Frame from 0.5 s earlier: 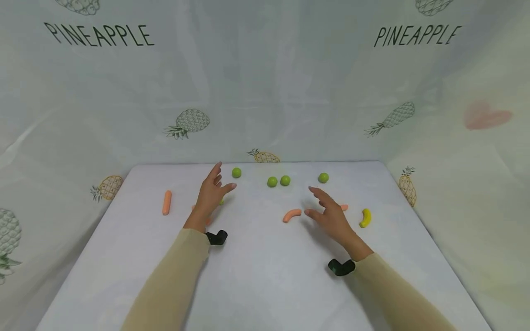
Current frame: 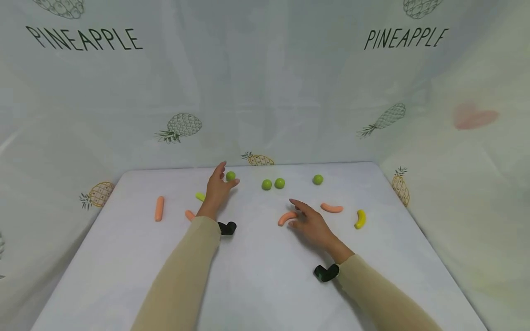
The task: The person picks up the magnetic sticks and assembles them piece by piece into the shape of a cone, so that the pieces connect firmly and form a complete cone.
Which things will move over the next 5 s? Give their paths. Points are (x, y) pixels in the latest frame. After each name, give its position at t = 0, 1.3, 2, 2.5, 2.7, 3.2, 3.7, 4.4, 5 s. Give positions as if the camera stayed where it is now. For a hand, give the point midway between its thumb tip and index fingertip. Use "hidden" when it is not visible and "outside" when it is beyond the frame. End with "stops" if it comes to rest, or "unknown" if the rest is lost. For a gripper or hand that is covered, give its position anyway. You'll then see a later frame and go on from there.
green magnetic ball: (231, 177) (234, 185) (250, 206) (255, 213) (255, 213) (255, 214) (257, 216) (262, 220) (265, 222)
left hand: (230, 171) (233, 182) (253, 207) (257, 215) (258, 215) (257, 216) (259, 218) (265, 222) (268, 225)
right hand: (291, 213) (294, 218) (288, 230) (280, 229) (279, 228) (278, 229) (284, 218) (292, 213) (288, 216)

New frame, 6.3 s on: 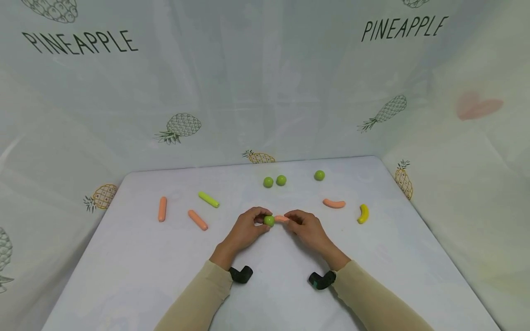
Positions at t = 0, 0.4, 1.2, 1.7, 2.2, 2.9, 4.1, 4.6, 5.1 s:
green magnetic ball: (269, 221) (270, 220) (276, 223) (276, 224) (277, 226) stops
curved pink magnetic stick: (282, 219) (283, 228) (271, 234) (265, 233) stops
curved pink magnetic stick: (334, 204) (334, 204) (334, 204) (334, 204) (334, 204) (331, 201) (325, 198) (308, 203) (289, 208)
left hand: (272, 223) (273, 222) (274, 226) (272, 236) stops
right hand: (286, 221) (284, 228) (279, 238) (301, 221) (341, 207) (332, 198) (326, 197) (312, 198) (292, 205)

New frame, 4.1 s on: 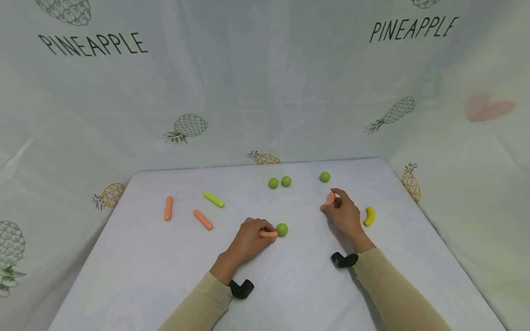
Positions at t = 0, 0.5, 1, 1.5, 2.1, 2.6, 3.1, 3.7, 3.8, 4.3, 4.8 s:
green magnetic ball: (282, 230) (282, 229) (284, 230) (286, 229) (289, 229) (291, 230) stops
curved pink magnetic stick: (269, 234) (267, 235) (269, 236) (272, 236) (280, 242) (284, 243) (284, 246) stops
curved pink magnetic stick: (330, 200) (314, 204) (294, 209) (291, 214) stops
left hand: (276, 239) (272, 239) (275, 240) (278, 241) (283, 246) (285, 243) (265, 212) (270, 183) (271, 182) (276, 184) (271, 186)
right hand: (332, 198) (318, 200) (297, 206) (293, 211) (293, 216) (290, 231) stops

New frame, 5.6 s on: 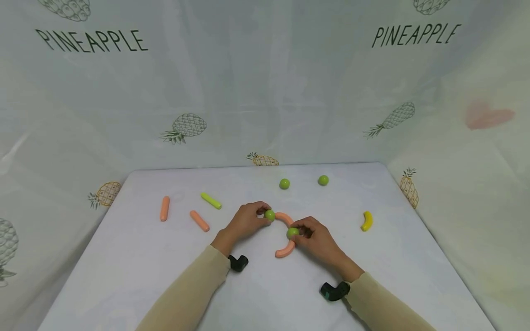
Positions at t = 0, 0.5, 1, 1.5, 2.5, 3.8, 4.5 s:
green magnetic ball: (292, 234) (293, 233) (290, 234) (284, 240) (275, 244) hidden hidden
green magnetic ball: (270, 215) (270, 215) (270, 215) (274, 214) (285, 218) (288, 238) (286, 239)
curved pink magnetic stick: (286, 251) (286, 251) (282, 251) (269, 251) (262, 244) (255, 218) (253, 219)
curved pink magnetic stick: (285, 217) (285, 218) (285, 218) (285, 222) (287, 234) (275, 246) (274, 245)
left hand: (272, 218) (273, 218) (273, 217) (273, 220) (268, 251) (274, 252) (279, 251)
right hand: (293, 236) (294, 236) (293, 237) (285, 243) (292, 235) (304, 228) (361, 210)

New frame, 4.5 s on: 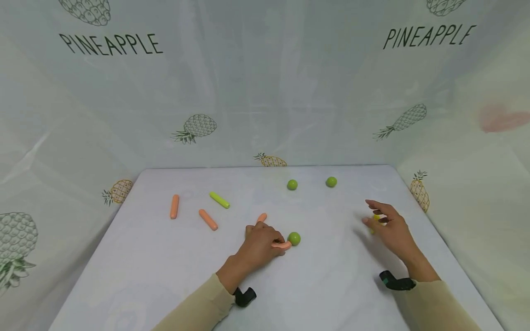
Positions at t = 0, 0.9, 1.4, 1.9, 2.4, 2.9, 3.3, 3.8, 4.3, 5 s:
curved yellow magnetic stick: (376, 222) (377, 221) (376, 217) (363, 212) (337, 211) (309, 216) (299, 221) (296, 222) stops
right hand: (370, 212) (378, 223) (380, 215) (369, 209) (342, 208) (313, 212) (300, 219) (299, 222) (299, 222) (298, 241)

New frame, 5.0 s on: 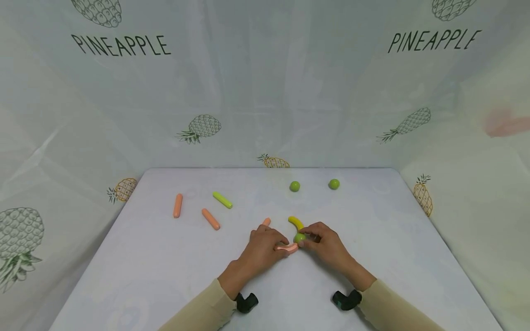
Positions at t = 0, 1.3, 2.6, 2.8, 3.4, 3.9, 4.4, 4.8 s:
green magnetic ball: (295, 186) (295, 186) (296, 187) (296, 189) (293, 187) (286, 194) (280, 207) (280, 215)
left hand: (293, 251) (287, 186) (298, 189) (298, 190) (295, 189) (289, 197) (284, 208) (284, 217)

